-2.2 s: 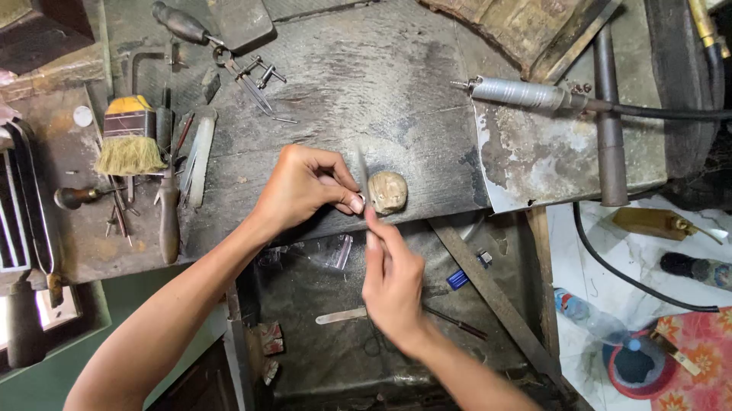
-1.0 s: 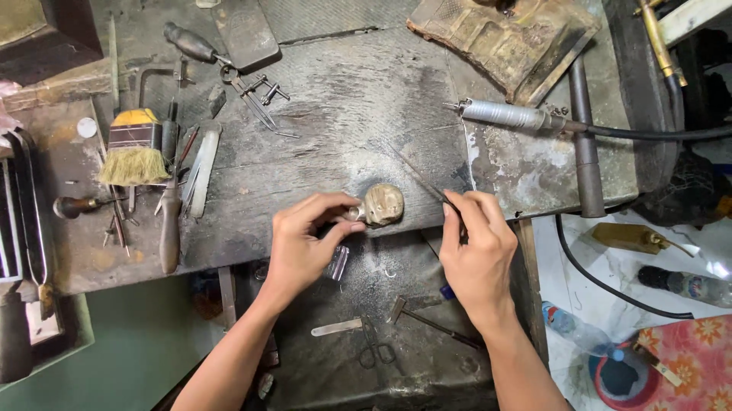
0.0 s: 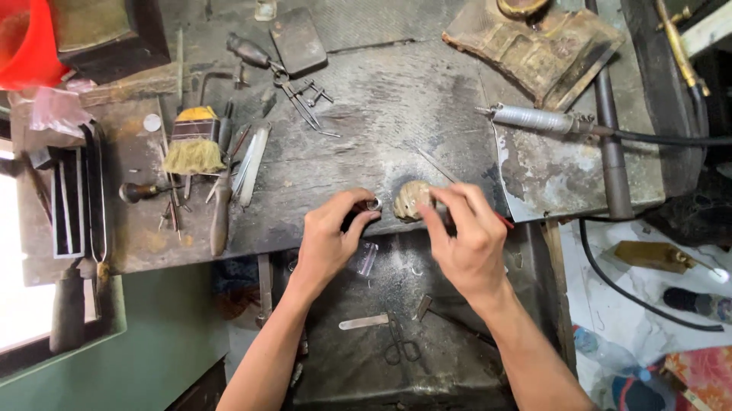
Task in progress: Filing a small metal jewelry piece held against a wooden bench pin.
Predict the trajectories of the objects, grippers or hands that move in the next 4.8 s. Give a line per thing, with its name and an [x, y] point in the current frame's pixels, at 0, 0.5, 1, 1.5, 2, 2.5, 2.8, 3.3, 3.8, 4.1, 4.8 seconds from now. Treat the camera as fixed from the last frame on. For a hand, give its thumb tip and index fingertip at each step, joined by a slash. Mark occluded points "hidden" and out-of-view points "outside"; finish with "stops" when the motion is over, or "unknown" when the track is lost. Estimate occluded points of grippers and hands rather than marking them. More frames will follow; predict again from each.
small silver ring: [375, 204] [377, 201] [382, 202] [380, 203] [381, 202] [397, 199] [400, 197] [420, 200] stops
red-handled needle file: [455, 182] [455, 182] [455, 182] [455, 182] [455, 182] [462, 193] [440, 229] [435, 242] [421, 248] [422, 235] [427, 224]
left hand: [378, 211]/[375, 199] [382, 210]/[379, 198] [386, 210]/[383, 199] [384, 211]/[381, 200] [387, 210]/[382, 199] [401, 206]/[396, 206] [402, 206]/[399, 189] [419, 210]/[427, 192] [412, 208]/[408, 197] stops
right hand: [420, 199]/[429, 194] [430, 191]/[430, 198] [433, 195]/[432, 198] [433, 191]/[431, 199] [406, 163]/[397, 155] [469, 199]/[464, 186] [450, 248]/[448, 235] [432, 272]/[435, 256] [421, 278]/[425, 252] [416, 261]/[433, 229] [425, 255]/[436, 226]

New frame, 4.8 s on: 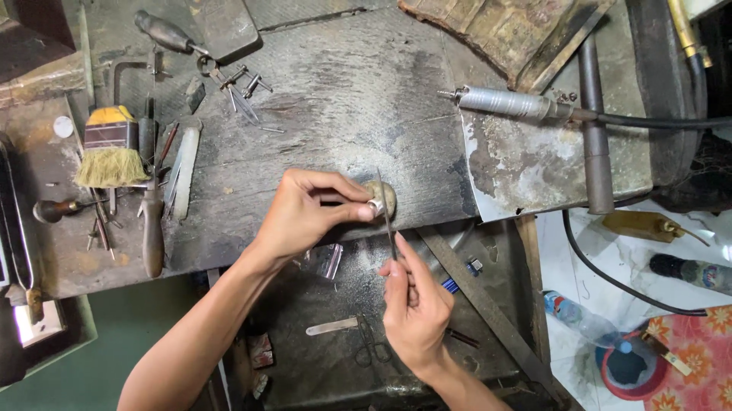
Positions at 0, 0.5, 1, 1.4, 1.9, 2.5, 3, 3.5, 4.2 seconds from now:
red-handled needle file: [390, 232] [389, 240] [384, 237] [382, 236] [375, 211] [376, 254] [378, 239] [378, 205] [379, 217]
right hand: [389, 269]/[398, 237] [387, 266]/[395, 237] [382, 269]/[388, 238] [378, 266]/[379, 236] [377, 242]/[371, 219] [367, 287]/[361, 267] [364, 265]/[364, 243] [378, 244]/[375, 214] [376, 249]/[370, 226]

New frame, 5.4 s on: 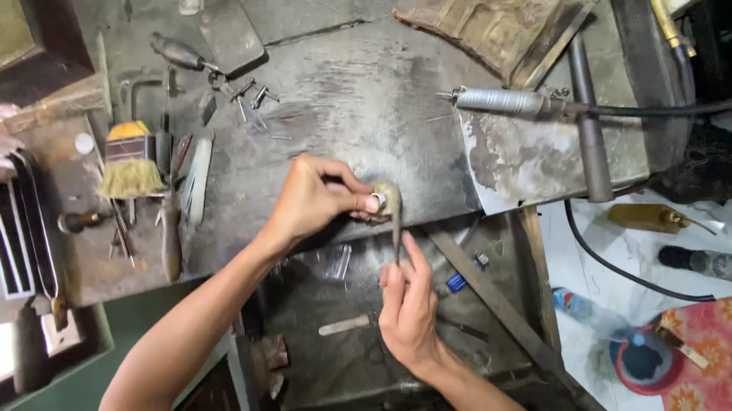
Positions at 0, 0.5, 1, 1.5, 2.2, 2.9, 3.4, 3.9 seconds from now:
red-handled needle file: [397, 244] [380, 200] [381, 204] [390, 234] [381, 207] [383, 215] [382, 209] [391, 233]
right hand: [393, 273]/[408, 238] [388, 230]/[375, 209] [393, 234]/[379, 213] [384, 266]/[386, 240] [391, 247]/[382, 216] [391, 246]/[378, 227] [390, 240]/[378, 221] [394, 265]/[388, 239]

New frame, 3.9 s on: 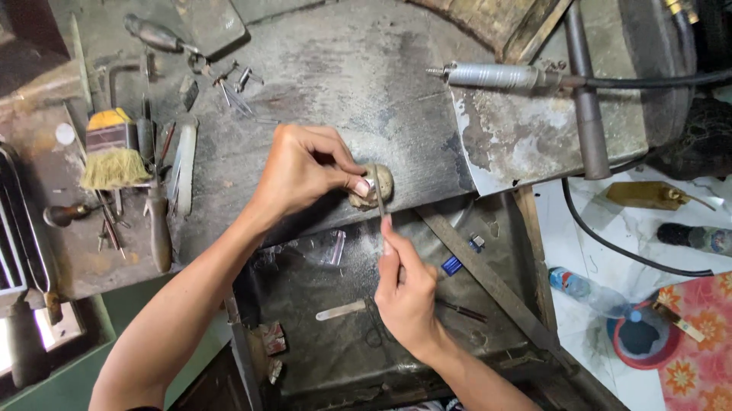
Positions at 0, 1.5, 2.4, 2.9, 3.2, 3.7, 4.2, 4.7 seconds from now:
red-handled needle file: [383, 218] [376, 188] [375, 228] [384, 227] [387, 238] [376, 235] [375, 214] [375, 174]
left hand: [364, 189]/[356, 174] [371, 194]/[360, 176] [360, 199]/[364, 183] [358, 200]/[361, 193] [356, 197]/[352, 194] [364, 193]/[358, 183] [367, 191]/[362, 179] [364, 187]/[358, 177]
right hand: [387, 251]/[380, 224] [390, 214]/[372, 200] [370, 267]/[371, 233] [383, 264]/[388, 231] [385, 268]/[389, 236] [370, 275]/[377, 242] [365, 252]/[371, 216] [373, 222]/[374, 180]

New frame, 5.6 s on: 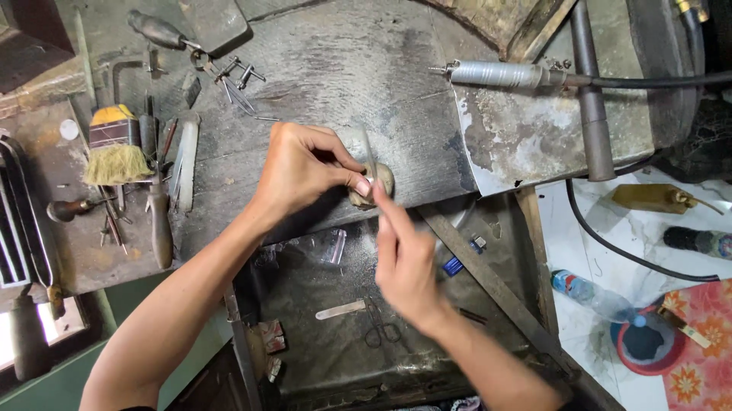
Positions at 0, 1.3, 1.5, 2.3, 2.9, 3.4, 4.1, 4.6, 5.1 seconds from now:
red-handled needle file: [375, 180] [379, 218] [374, 197] [376, 206] [377, 194] [379, 230] [375, 199] [378, 231] [377, 214]
right hand: [386, 218]/[373, 187] [382, 253]/[373, 229] [382, 238]/[372, 210] [379, 242]/[369, 214] [379, 233]/[374, 198] [380, 263]/[372, 236] [385, 231]/[372, 208] [380, 263]/[372, 236] [381, 245]/[366, 224]

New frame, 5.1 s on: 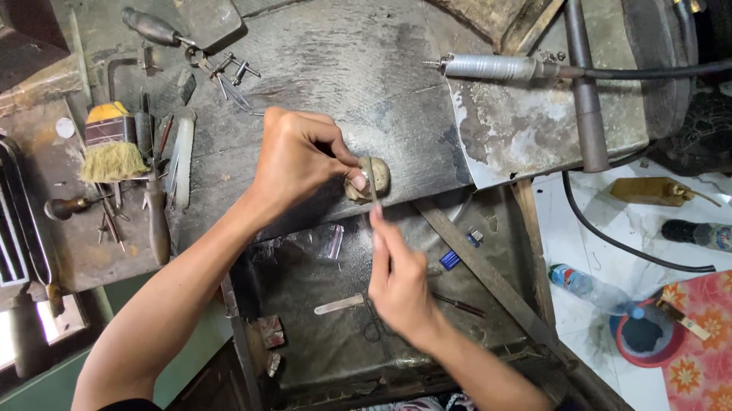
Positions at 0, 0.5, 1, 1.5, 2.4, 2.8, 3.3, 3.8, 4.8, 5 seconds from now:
red-handled needle file: [375, 207] [370, 175] [378, 193] [376, 220] [368, 187] [369, 186] [369, 175] [378, 192] [380, 210] [372, 181]
left hand: [369, 175]/[355, 163] [371, 175]/[355, 166] [370, 170]/[354, 167] [358, 164]/[349, 159] [373, 174]/[349, 169] [372, 174]/[351, 170] [376, 173]/[352, 171] [372, 170]/[352, 168] [375, 173]/[353, 168] [378, 173]/[351, 169]
right hand: [379, 237]/[364, 217] [380, 215]/[366, 186] [385, 225]/[371, 201] [376, 257]/[370, 227] [382, 215]/[362, 196] [381, 216]/[364, 193] [381, 207]/[364, 184] [388, 223]/[372, 200] [383, 238]/[372, 216] [384, 214]/[369, 193]

